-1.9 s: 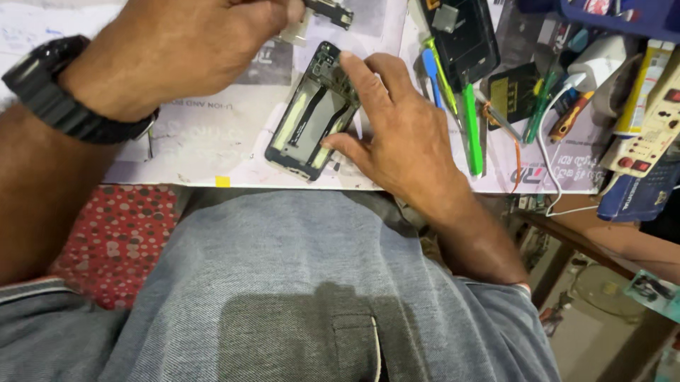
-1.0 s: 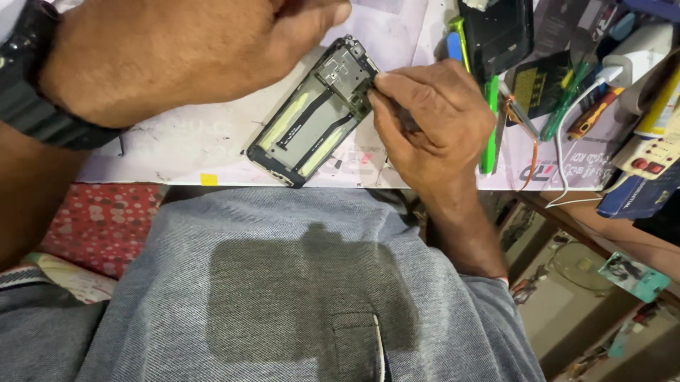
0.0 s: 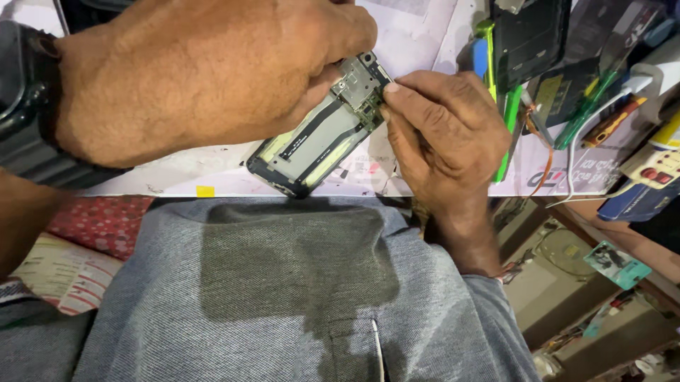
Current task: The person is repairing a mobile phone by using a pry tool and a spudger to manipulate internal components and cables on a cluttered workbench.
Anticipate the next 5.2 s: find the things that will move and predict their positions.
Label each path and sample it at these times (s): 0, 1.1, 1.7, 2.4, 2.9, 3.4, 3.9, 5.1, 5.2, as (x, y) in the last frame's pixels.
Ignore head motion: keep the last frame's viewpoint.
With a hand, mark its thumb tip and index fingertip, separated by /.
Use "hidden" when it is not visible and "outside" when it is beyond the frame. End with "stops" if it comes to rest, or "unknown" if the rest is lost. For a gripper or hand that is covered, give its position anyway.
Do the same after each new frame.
opened smartphone with exposed circuit board: (318, 126) (337, 121) (337, 118) (337, 121) (343, 121) stops
left hand: (341, 77)/(331, 58) (337, 78)/(349, 37) (341, 78)/(330, 45) (336, 76)/(331, 50) (335, 85)/(339, 47) (336, 87)/(351, 43) (335, 84)/(345, 46) stops
right hand: (381, 105)/(391, 87) (389, 102)/(398, 83) (389, 102)/(398, 87) (387, 99)/(398, 86) (398, 95)/(410, 81) (394, 96)/(405, 85) (395, 100)/(410, 86) stops

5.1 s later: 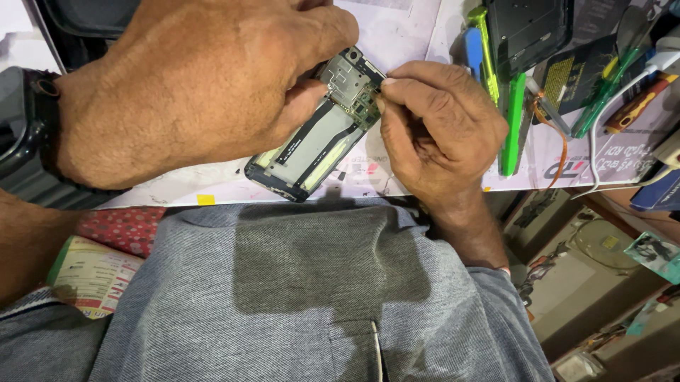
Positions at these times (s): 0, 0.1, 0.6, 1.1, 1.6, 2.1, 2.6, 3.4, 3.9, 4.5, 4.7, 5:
opened smartphone with exposed circuit board: (316, 126) (315, 127) (328, 126) (328, 126) (355, 79) (366, 87) (383, 84) (371, 101) (369, 132) (336, 152) stops
gray and black motherboard cover plate: (350, 76) (349, 77) (358, 71) (401, 6) (374, 34) stops
left hand: (319, 85)/(324, 46) (315, 83)/(325, 45) (313, 77)/(339, 30) (322, 56)/outside (281, 149)/(282, 46) (288, 147)/(294, 32) (341, 70)/(352, 36) (325, 82)/(354, 27) (328, 101)/(363, 57) (325, 128)/(337, 103) (334, 127)/(332, 104) (330, 130)/(328, 104)
right hand: (381, 95)/(390, 84) (383, 96)/(392, 85) (400, 87)/(410, 81) (420, 42)/(434, 25) (372, 82)/(419, 27) (388, 84)/(433, 38) (397, 82)/(448, 25) (355, 77)/outside (378, 104)/(401, 39) (358, 129)/(372, 83) (356, 131)/(366, 83) (357, 131)/(365, 79)

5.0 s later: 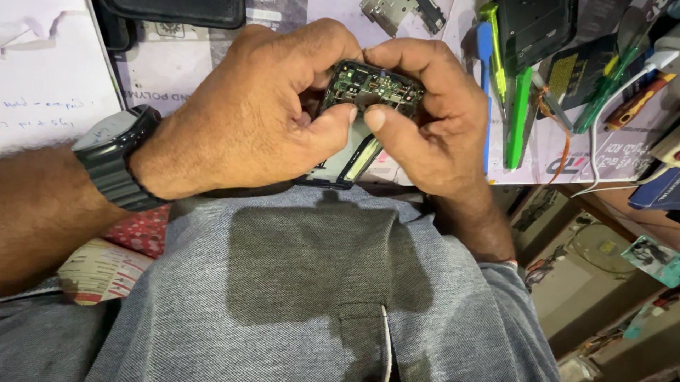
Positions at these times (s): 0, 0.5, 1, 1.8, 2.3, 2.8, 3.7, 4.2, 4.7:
left hand: (347, 108)/(347, 80) (347, 104)/(347, 81) (336, 85)/(343, 83) (349, 108)/(341, 87) (350, 115)/(341, 88) (355, 112)/(341, 87) (352, 111)/(344, 86) (339, 111)/(339, 87) (353, 113)/(345, 86)
right hand: (373, 112)/(384, 57) (367, 120)/(382, 59) (365, 118)/(383, 65) (366, 117)/(382, 63) (363, 119)/(379, 68) (363, 115)/(382, 66) (358, 117)/(380, 73) (367, 120)/(383, 72) (361, 121)/(383, 74)

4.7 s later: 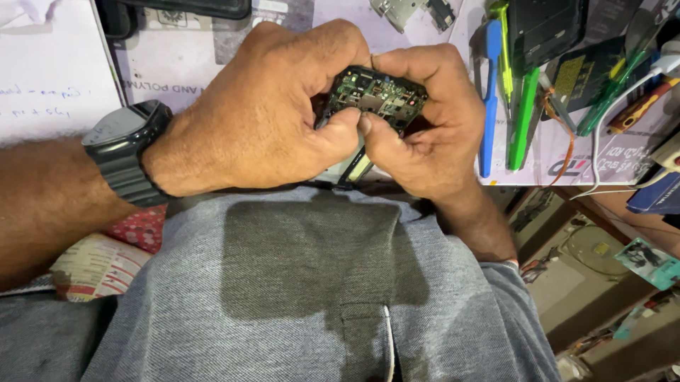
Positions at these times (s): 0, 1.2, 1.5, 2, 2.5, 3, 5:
opened smartphone with exposed circuit board: (360, 126) (358, 130) (357, 130) (357, 130) (359, 135) (359, 129) (346, 113)
left hand: (359, 112)/(351, 83) (356, 95)/(351, 86) (356, 92)/(351, 89) (356, 94)/(348, 86) (351, 97)/(349, 91) (355, 97)/(356, 74) (343, 111)/(390, 40)
right hand: (366, 119)/(390, 71) (413, 126)/(407, 51) (410, 122)/(405, 47) (388, 124)/(401, 49) (389, 120)/(400, 57) (386, 116)/(400, 60) unknown

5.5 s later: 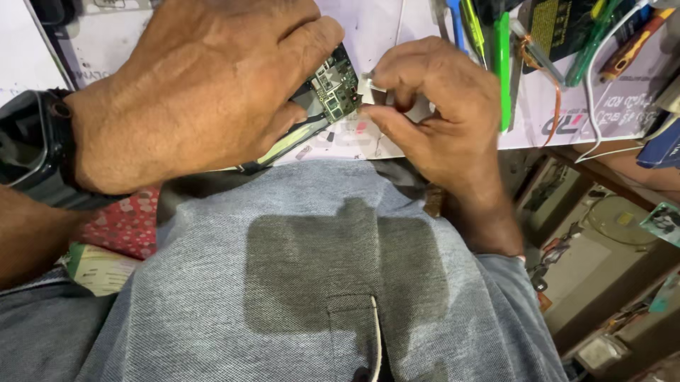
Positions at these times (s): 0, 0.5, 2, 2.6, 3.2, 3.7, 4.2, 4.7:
opened smartphone with exposed circuit board: (307, 109) (301, 113) (318, 102) (316, 100) (292, 108) (293, 127) (289, 115) (294, 111)
small metal shield with white label: (368, 88) (363, 92) (357, 118) (381, 104) (369, 113) (386, 114) (358, 119) (346, 105)
left hand: (301, 108)/(327, 31) (295, 113)/(320, 30) (336, 119)/(330, 116) (311, 128)/(286, 26) (308, 123)/(284, 82) (315, 119)/(330, 78) (298, 98)/(315, 57) (301, 100)/(316, 46)
right hand: (359, 104)/(382, 82) (353, 111)/(372, 69) (374, 117)/(379, 96) (387, 111)/(395, 95) (380, 120)/(390, 90) (398, 122)/(407, 102) (374, 123)/(379, 112) (361, 112)/(373, 105)

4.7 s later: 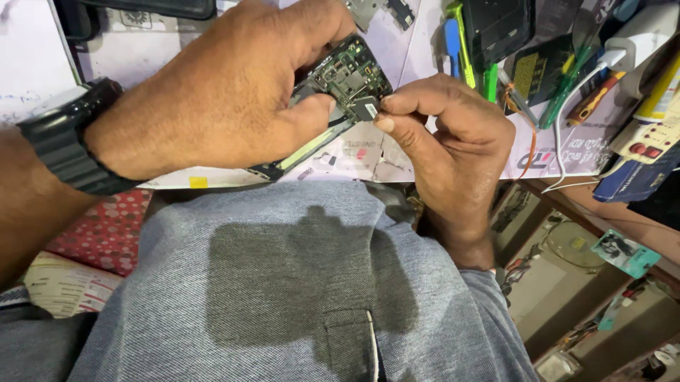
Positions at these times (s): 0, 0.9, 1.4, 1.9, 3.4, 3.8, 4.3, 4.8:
opened smartphone with exposed circuit board: (322, 107) (319, 107) (321, 108) (316, 108) (347, 114) (346, 112) (348, 117) (344, 119)
small metal shield with white label: (365, 108) (361, 108) (362, 104) (359, 102) (380, 102) (380, 101) (381, 104) (371, 107)
left hand: (328, 98)/(348, 49) (320, 96)/(351, 49) (325, 93)/(342, 53) (344, 102)/(346, 54) (365, 114)/(368, 52) (361, 116)/(364, 55) (359, 110)/(360, 63) (361, 110)/(361, 71)
right hand: (378, 116)/(391, 109) (374, 116)/(386, 111) (376, 107)/(388, 101) (369, 109)/(397, 93) (372, 124)/(407, 68) (375, 122)/(406, 73) (383, 122)/(402, 78) (377, 117)/(391, 80)

